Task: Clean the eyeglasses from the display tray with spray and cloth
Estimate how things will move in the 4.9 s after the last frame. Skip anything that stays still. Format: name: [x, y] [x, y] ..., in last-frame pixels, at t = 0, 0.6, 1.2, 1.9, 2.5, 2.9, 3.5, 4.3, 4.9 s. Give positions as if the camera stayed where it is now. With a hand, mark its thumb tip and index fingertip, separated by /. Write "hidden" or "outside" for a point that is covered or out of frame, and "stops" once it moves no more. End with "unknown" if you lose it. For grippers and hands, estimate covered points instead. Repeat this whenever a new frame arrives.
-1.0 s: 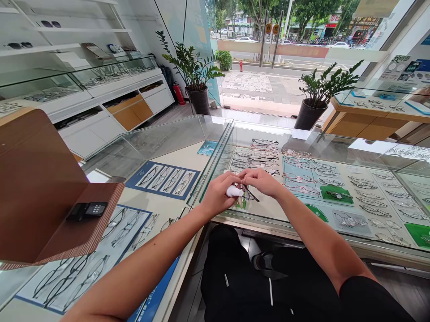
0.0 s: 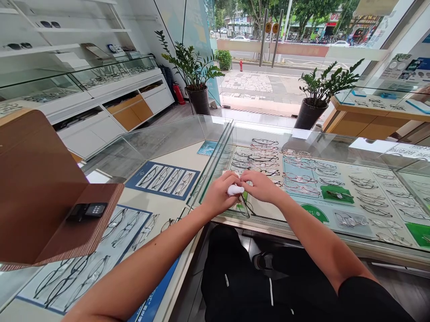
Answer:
small white spray bottle: [234, 190] [227, 180] [221, 174] [214, 179] [222, 183] [224, 184] [227, 185] [185, 161] [186, 162]
black round-rimmed eyeglasses: [245, 199] [240, 196] [241, 194] [243, 178] [242, 178] [241, 178] [243, 173] [248, 168] [250, 166]
left hand: [238, 191]/[240, 189] [238, 179]/[233, 184] [231, 171]/[226, 183] [209, 158]/[217, 187] [227, 168]/[227, 190] [229, 169]/[228, 192] [230, 172]/[230, 193] [194, 161]/[188, 159] [206, 163]/[190, 152]
right hand: [240, 184]/[243, 192] [239, 184]/[242, 189] [238, 196]/[245, 199] [243, 170]/[247, 178] [242, 172]/[242, 179] [242, 173]/[242, 179] [245, 169]/[245, 174] [249, 164]/[249, 169] [252, 161]/[251, 165]

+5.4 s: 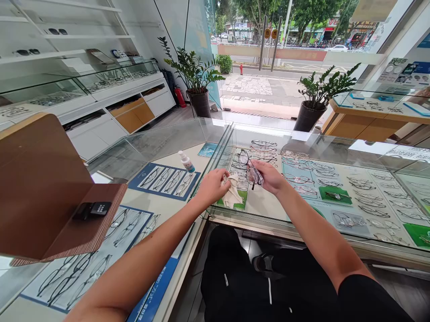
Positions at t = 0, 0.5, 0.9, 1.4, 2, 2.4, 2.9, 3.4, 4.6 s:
beige cleaning cloth: [232, 193] [229, 182] [228, 182] [231, 184] [235, 181] [232, 183] [228, 184] [231, 180] [217, 174]
black round-rimmed eyeglasses: [249, 167] [244, 172] [239, 178] [239, 179] [239, 177] [238, 177] [232, 180] [237, 177] [235, 172]
left hand: [230, 182]/[230, 178] [225, 163]/[219, 165] [227, 164]/[223, 165] [236, 166]/[235, 173] [236, 169]/[233, 171] [233, 168]/[233, 173] [231, 168]/[234, 172] [235, 169]/[237, 171] [228, 162]/[229, 164]
right hand: [250, 162]/[250, 166] [246, 165]/[248, 173] [240, 171]/[245, 179] [239, 172]/[245, 180] [238, 171]/[243, 178] [240, 170]/[244, 177] [246, 166]/[249, 167] [240, 176]/[243, 173] [238, 177]/[239, 180]

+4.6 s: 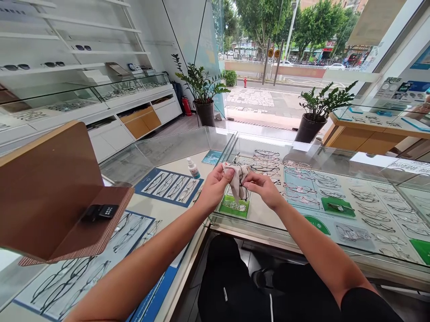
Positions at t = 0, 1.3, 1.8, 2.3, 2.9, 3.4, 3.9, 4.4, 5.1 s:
beige cleaning cloth: [235, 179] [241, 182] [239, 185] [239, 182] [240, 197] [243, 194] [246, 194] [244, 197] [228, 181]
black round-rimmed eyeglasses: [241, 179] [241, 176] [241, 177] [254, 178] [248, 179] [249, 176] [250, 181] [250, 182] [341, 237]
left hand: [236, 170]/[235, 171] [245, 178]/[245, 175] [240, 171]/[243, 175] [236, 167]/[239, 179] [250, 182]/[249, 191] [252, 185]/[250, 188] [250, 182]/[250, 187] [248, 180]/[247, 188] [241, 181]/[231, 169]
right hand: [243, 184]/[244, 187] [240, 192]/[236, 185] [237, 194]/[234, 187] [262, 170]/[260, 173] [251, 178]/[252, 178] [251, 178]/[252, 179] [251, 178]/[251, 180] [251, 179]/[249, 180] [351, 240]/[346, 246]

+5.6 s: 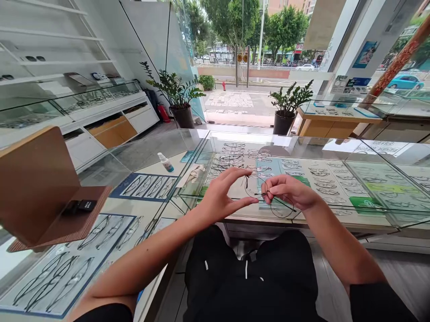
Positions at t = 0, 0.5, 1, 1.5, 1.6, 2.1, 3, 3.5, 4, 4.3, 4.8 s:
black round-rimmed eyeglasses: [266, 194] [280, 78] [293, 22] [292, 32] [292, 35] [272, 66] [253, 117] [246, 135] [247, 137] [250, 139] [250, 143]
left hand: [258, 202]/[255, 173] [262, 109]/[238, 45] [263, 63]/outside [269, 90]/outside [267, 87]/outside [257, 96]/[227, 52] [246, 126]/[234, 113] [245, 141]/[237, 131] [246, 142]/[238, 132] [248, 144]/[243, 132] [251, 148]/[247, 134]
right hand: [268, 192]/[271, 198] [325, 114]/[317, 72] [302, 105]/outside [310, 96]/[352, 8] [312, 93]/[346, 14] [298, 99]/[307, 53] [266, 127]/[271, 108] [265, 134]/[259, 132] [266, 136]/[257, 136] [262, 140]/[258, 136] [256, 143]/[256, 145]

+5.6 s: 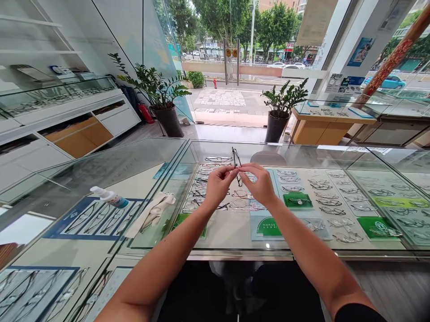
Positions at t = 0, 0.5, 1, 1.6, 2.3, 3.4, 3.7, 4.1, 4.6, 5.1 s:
black round-rimmed eyeglasses: [237, 165] [243, 168] [254, 180] [252, 188] [253, 186] hidden hidden hidden hidden hidden
thin pink-framed eyeglasses: hidden hidden hidden hidden hidden [236, 163] [237, 163] [236, 160] [244, 164] [230, 161]
left hand: [240, 170]/[238, 172] [240, 172]/[239, 174] [249, 180]/[248, 184] [246, 185]/[247, 189] [249, 178]/[251, 180] [235, 165]/[233, 168] [236, 166]/[234, 169] [235, 165]/[233, 167] [240, 170]/[239, 173] [230, 161]/[228, 164]
right hand: [241, 173]/[236, 173] [293, 153]/[295, 165] [276, 165]/[287, 161] unknown

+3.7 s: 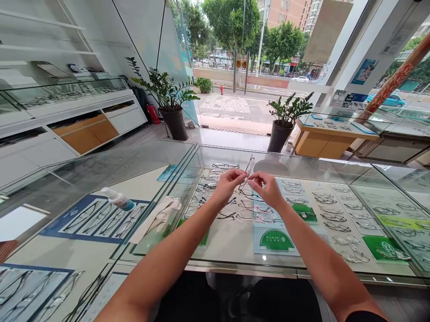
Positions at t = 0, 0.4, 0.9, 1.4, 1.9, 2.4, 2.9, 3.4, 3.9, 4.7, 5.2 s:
small white spray bottle: [118, 199] [118, 199] [118, 199] [118, 199] [118, 199] [119, 199] [119, 199] [180, 241] [173, 247] [182, 246] [178, 257]
thin pink-framed eyeglasses: [247, 173] [246, 169] [255, 174] [241, 170] [251, 173] [264, 175] [269, 175] [252, 230] [208, 240] [206, 238] [209, 237]
left hand: [247, 175]/[244, 178] [246, 174]/[243, 176] [251, 181]/[249, 183] [242, 170]/[238, 173] [250, 180]/[249, 177] [137, 177]/[79, 173] [140, 194]/[134, 197] [181, 214]/[184, 243] [176, 218]/[177, 247] [191, 224]/[188, 248] [194, 233]/[187, 253]
right hand: [251, 179]/[253, 182] [265, 170]/[264, 172] [253, 178]/[255, 181] [256, 178]/[261, 167] [248, 184]/[245, 176] [262, 177]/[260, 172] [257, 181]/[255, 174] [245, 245]/[239, 238] [205, 248]/[198, 247] stops

